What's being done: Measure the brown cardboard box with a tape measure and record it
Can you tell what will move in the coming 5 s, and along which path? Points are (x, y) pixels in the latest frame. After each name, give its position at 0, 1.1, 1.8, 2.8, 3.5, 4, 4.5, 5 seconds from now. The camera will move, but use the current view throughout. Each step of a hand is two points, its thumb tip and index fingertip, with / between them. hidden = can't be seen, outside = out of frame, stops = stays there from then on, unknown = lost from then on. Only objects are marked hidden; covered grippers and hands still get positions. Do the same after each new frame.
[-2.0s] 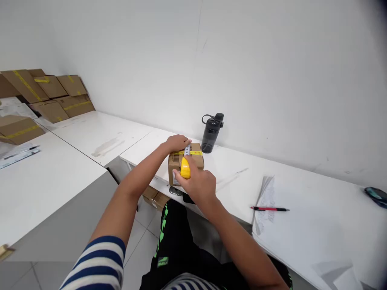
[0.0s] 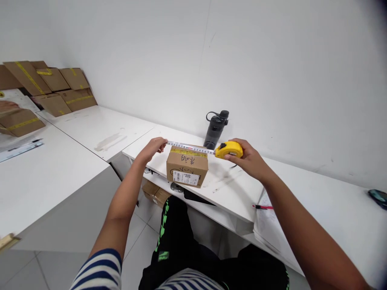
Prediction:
yellow tape measure: (229, 150) (232, 215) (267, 225) (262, 219) stops
red and black pen: (264, 207) (264, 207) (278, 200) (313, 216) (313, 218) (314, 219) (315, 219) (320, 218)
left hand: (169, 141)/(165, 147) (185, 191)/(175, 201) (275, 230)/(269, 218) (273, 226)/(267, 215) (273, 227)/(266, 214) (272, 227)/(266, 214) (272, 227)/(266, 215) (277, 228)/(267, 216)
right hand: (225, 156)/(227, 142) (226, 224)/(232, 203) (290, 200)/(284, 196) (279, 202)/(277, 214) (281, 202)/(278, 214) (283, 203)/(281, 215) (284, 204)/(282, 216) (289, 199)/(280, 204)

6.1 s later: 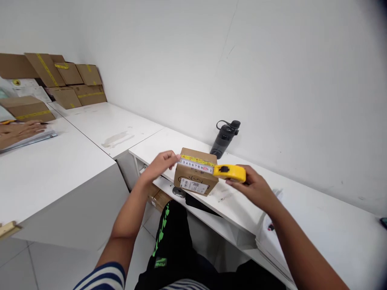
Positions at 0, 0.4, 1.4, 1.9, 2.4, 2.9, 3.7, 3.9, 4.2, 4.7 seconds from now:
small brown cardboard box with yellow tape: (196, 172) (196, 172) (196, 172) (193, 163) stops
yellow tape measure: (230, 172) (230, 161) (206, 177) (238, 164) (219, 158) (228, 154) (236, 175) (235, 234) (253, 235) (262, 234)
red and black pen: (271, 228) (271, 228) (271, 228) (271, 228) (271, 228) (271, 228) (271, 228) (271, 228) (271, 228) (303, 198)
left hand: (182, 156)/(175, 164) (187, 154)/(179, 163) (205, 145)/(200, 151) (199, 180)/(194, 151) (175, 159)/(172, 151) (185, 142)/(177, 150) (186, 161)/(176, 168) (221, 219)/(208, 220) (261, 246)/(255, 229) (274, 259)/(273, 234)
right hand: (227, 181)/(229, 169) (228, 167)/(230, 153) (200, 177)/(208, 166) (231, 170)/(247, 157) (214, 165)/(221, 147) (227, 163)/(226, 145) (235, 183)/(234, 163) (239, 240)/(241, 221) (271, 264)/(262, 227) (313, 211)/(304, 208)

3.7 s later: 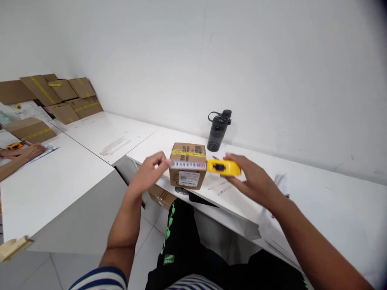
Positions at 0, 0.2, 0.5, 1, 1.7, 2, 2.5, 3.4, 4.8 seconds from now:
yellow tape measure: (224, 168) (227, 227) (248, 227) (264, 224) (263, 224) (262, 223) (263, 222) stops
red and black pen: (279, 208) (279, 208) (279, 208) (307, 182) (316, 223) (318, 224) (322, 226) (326, 228) (334, 230)
left hand: (172, 160)/(164, 168) (211, 214)/(201, 217) (255, 237)/(252, 220) (277, 249)/(275, 223) (275, 246)/(263, 223) (274, 246)/(265, 222) (277, 243)/(266, 220) stops
right hand: (225, 176)/(222, 156) (232, 233)/(231, 214) (267, 254)/(257, 218) (316, 194)/(308, 192) (292, 204)/(294, 221) (294, 205)/(301, 224) (295, 205)/(295, 221) (299, 206)/(300, 223) (305, 204)/(295, 214)

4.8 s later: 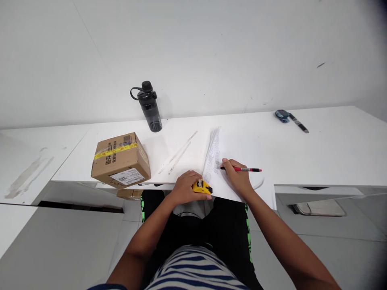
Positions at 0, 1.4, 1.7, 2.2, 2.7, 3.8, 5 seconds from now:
yellow tape measure: (202, 188) (190, 191) (143, 208) (123, 181) (139, 148) (102, 190) (119, 148)
red and black pen: (242, 169) (228, 170) (231, 164) stops
left hand: (213, 201)/(204, 185) (200, 197)/(191, 183) (135, 235)/(132, 199) (68, 202)/(75, 207) (90, 165)/(95, 176) (114, 142)/(112, 153) (84, 175)/(95, 166)
right hand: (223, 159)/(221, 169) (231, 162)/(225, 150) (152, 220)/(146, 191) (136, 182)/(130, 164) (144, 152)/(142, 136) (86, 204)/(94, 177) (110, 158)/(126, 131)

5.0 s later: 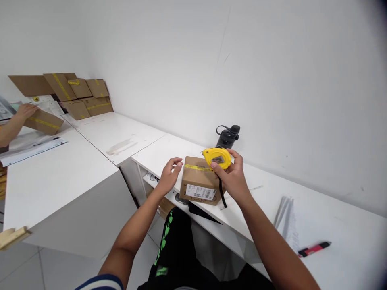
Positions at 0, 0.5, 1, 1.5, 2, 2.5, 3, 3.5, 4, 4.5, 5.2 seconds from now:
small brown cardboard box with yellow tape: (201, 180) (201, 180) (201, 180) (201, 180) (201, 180) (206, 179) (207, 177) (206, 177) (207, 170) stops
yellow tape measure: (217, 158) (234, 163) (238, 170) (239, 171) (240, 172) (238, 167) (236, 163) (234, 161) (255, 229) (305, 261) (274, 252)
red and black pen: (314, 249) (314, 249) (314, 249) (314, 249) (314, 249) (314, 249) (314, 249) (314, 249) (314, 249) (314, 249) (311, 214)
stack of white paper sheets: (317, 251) (317, 251) (317, 251) (317, 251) (317, 251) (317, 251) (317, 251) (317, 251) (317, 251) (317, 251) (356, 253)
left hand: (181, 162)/(183, 160) (191, 158)/(184, 166) (191, 166)/(184, 174) (191, 166)/(183, 174) (191, 166)/(182, 174) (190, 163)/(182, 173) (190, 163)/(183, 175) (189, 164)/(184, 175) (225, 216)/(207, 223) (316, 278)/(307, 255) (293, 264)/(278, 254)
right hand: (213, 162)/(225, 149) (237, 171)/(235, 150) (239, 176)/(237, 159) (241, 177)/(239, 162) (241, 178)/(239, 162) (241, 173)/(240, 156) (239, 168)/(239, 153) (237, 167)/(237, 152) (265, 233)/(266, 224) (291, 263)/(286, 240) (331, 227)/(319, 217)

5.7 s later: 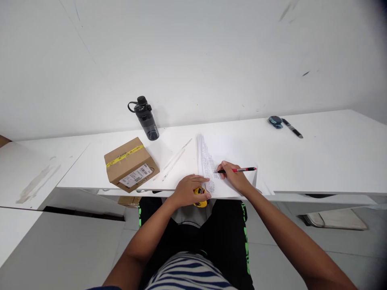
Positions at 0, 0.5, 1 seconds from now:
red and black pen: (236, 170) (227, 157) (224, 160)
right hand: (222, 161)/(218, 172) (213, 151)/(212, 162) (209, 158)/(217, 167)

